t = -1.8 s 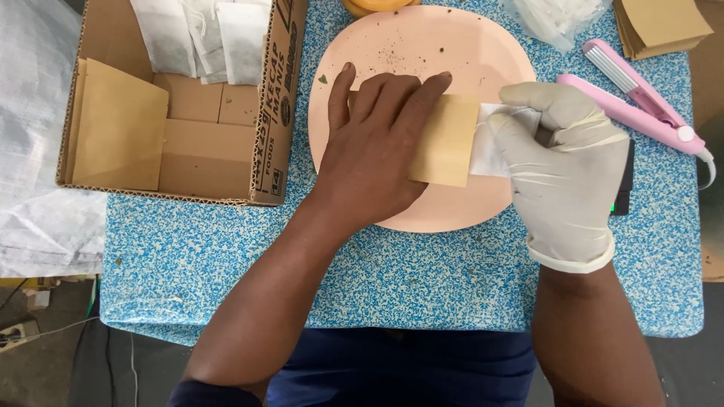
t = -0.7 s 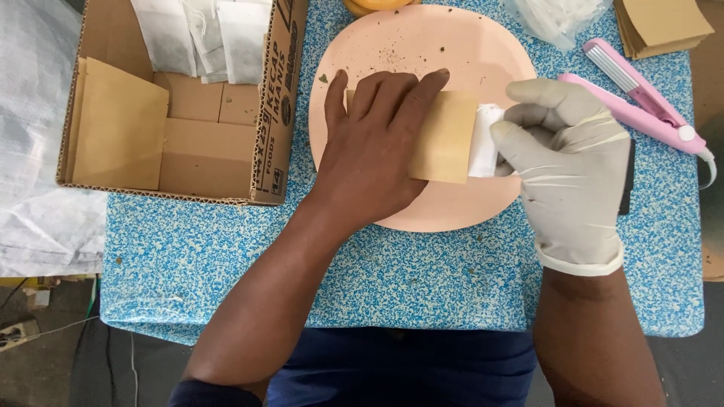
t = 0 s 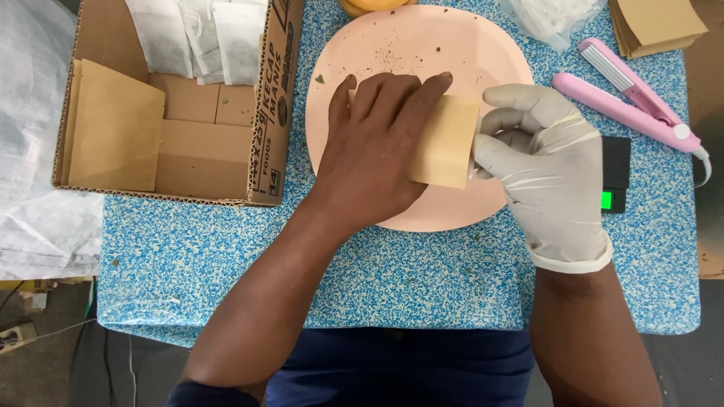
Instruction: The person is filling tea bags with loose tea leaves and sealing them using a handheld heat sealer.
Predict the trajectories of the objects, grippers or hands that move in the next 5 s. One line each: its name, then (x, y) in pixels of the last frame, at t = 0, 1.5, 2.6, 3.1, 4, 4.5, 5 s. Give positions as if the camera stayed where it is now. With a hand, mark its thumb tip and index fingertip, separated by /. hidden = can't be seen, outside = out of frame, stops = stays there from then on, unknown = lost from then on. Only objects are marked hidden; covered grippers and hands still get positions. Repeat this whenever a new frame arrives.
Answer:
brown paper pouch: (421, 138) (447, 143) (439, 156) (441, 176) (451, 141) (445, 149) (436, 173)
left hand: (418, 168)/(441, 82) (414, 171)/(460, 84) (412, 173)/(468, 116) (399, 191)/(472, 132) (382, 144)/(436, 97) (399, 156)/(445, 107) (421, 187)/(473, 133)
right hand: (478, 147)/(489, 98) (488, 138)/(467, 102) (455, 174)/(473, 160) (469, 170)/(466, 163) (464, 145)/(476, 101) (473, 160)/(474, 96) (459, 161)/(460, 117)

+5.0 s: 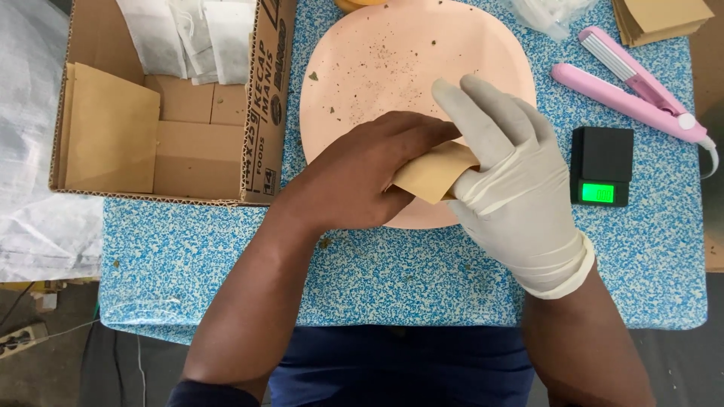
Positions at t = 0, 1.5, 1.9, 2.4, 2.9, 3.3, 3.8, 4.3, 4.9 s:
brown paper pouch: (428, 172) (450, 165) (447, 169) (438, 152) (436, 171) (439, 165) (443, 151) (423, 142) (427, 141)
pink handheld heat sealer: (632, 92) (632, 92) (632, 92) (632, 92) (632, 92) (632, 92) (632, 92) (607, 73) (623, 85)
left hand: (413, 186)/(464, 130) (436, 173)/(440, 126) (445, 150)/(429, 145) (426, 121)/(435, 109) (428, 128)/(430, 116) (425, 121)/(432, 107) (434, 128)/(424, 130) (421, 115)/(401, 129) (426, 116)/(399, 133)
right hand: (451, 158)/(450, 114) (504, 131)/(490, 125) (482, 138)/(520, 81) (476, 139)/(519, 75) (483, 133)/(517, 94) (487, 132)/(516, 96) (525, 117)/(544, 77) (638, 93)/(659, 58) (632, 110)/(645, 72)

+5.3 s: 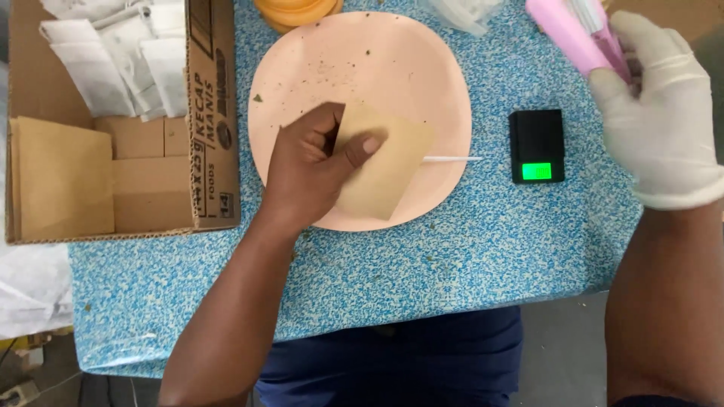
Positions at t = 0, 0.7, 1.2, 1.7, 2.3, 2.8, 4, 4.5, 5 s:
brown paper pouch: (380, 159) (389, 172) (376, 159) (374, 163) (376, 163) (375, 160) (367, 142) (371, 149) (377, 153)
pink handheld heat sealer: (584, 36) (433, 130) (405, 123) (406, 128) (405, 130) (404, 132) (403, 144) (406, 149) (407, 153)
left hand: (376, 137)/(367, 137) (381, 144)/(374, 121) (370, 137)/(334, 102) (374, 143)/(333, 103) (375, 143)/(334, 105) (376, 143)/(334, 102) (380, 160)/(366, 120) (386, 169)/(373, 131) (392, 174)/(377, 134)
right hand: (594, 71)/(608, 24) (431, 162)/(434, 120) (412, 153)/(419, 106) (413, 155)/(420, 118) (410, 155)/(420, 123) (409, 153)/(423, 126) (401, 157)/(416, 127) (399, 161)/(407, 127) (395, 168)/(407, 128)

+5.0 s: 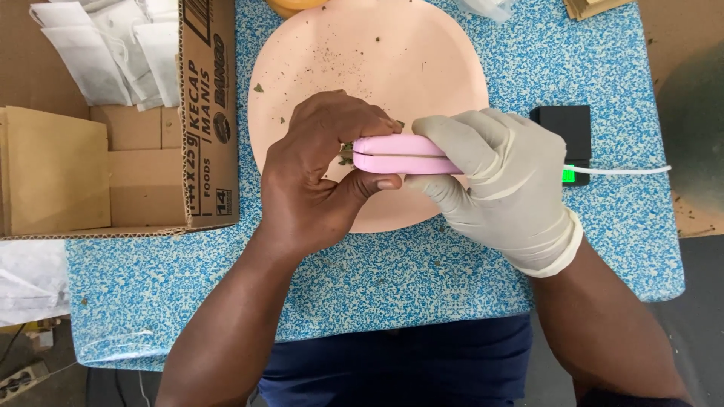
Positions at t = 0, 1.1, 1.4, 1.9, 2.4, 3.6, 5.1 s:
brown paper pouch: (387, 155) (405, 123) (404, 124) (404, 123) (404, 122) (403, 121) (398, 128)
pink handheld heat sealer: (421, 156) (486, 109) (488, 109) (486, 108) (487, 106) (484, 107) (474, 115)
left hand: (402, 180)/(387, 133) (372, 140)/(366, 119) (371, 139)/(363, 118) (372, 141)/(366, 119) (373, 140)/(364, 118) (373, 141)/(367, 119) (374, 145)/(372, 122)
right hand: (406, 170)/(421, 125) (473, 129)/(478, 78) (477, 135)/(483, 81) (473, 129)/(480, 76) (476, 134)/(482, 76) (473, 135)/(483, 79) (438, 137)/(467, 82)

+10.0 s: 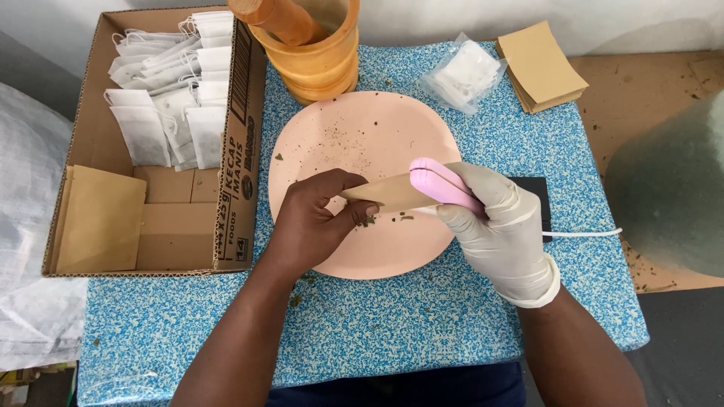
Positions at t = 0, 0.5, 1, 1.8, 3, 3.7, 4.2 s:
brown paper pouch: (390, 193) (388, 197) (380, 210) (359, 178) (345, 166) (365, 175) (357, 197)
pink handheld heat sealer: (447, 187) (440, 191) (423, 199) (551, 136) (551, 158) stops
left hand: (374, 207)/(373, 189) (376, 206)/(372, 189) (373, 204)/(372, 190) (338, 168)/(338, 153) (324, 160)/(322, 145) (314, 165)/(305, 139) (299, 190)/(298, 144)
right hand: (412, 200)/(433, 160) (407, 206)/(426, 166) (404, 215)/(410, 172) (535, 152)/(544, 118) (385, 199)/(385, 148) (406, 181)/(410, 141) (407, 185)/(410, 145)

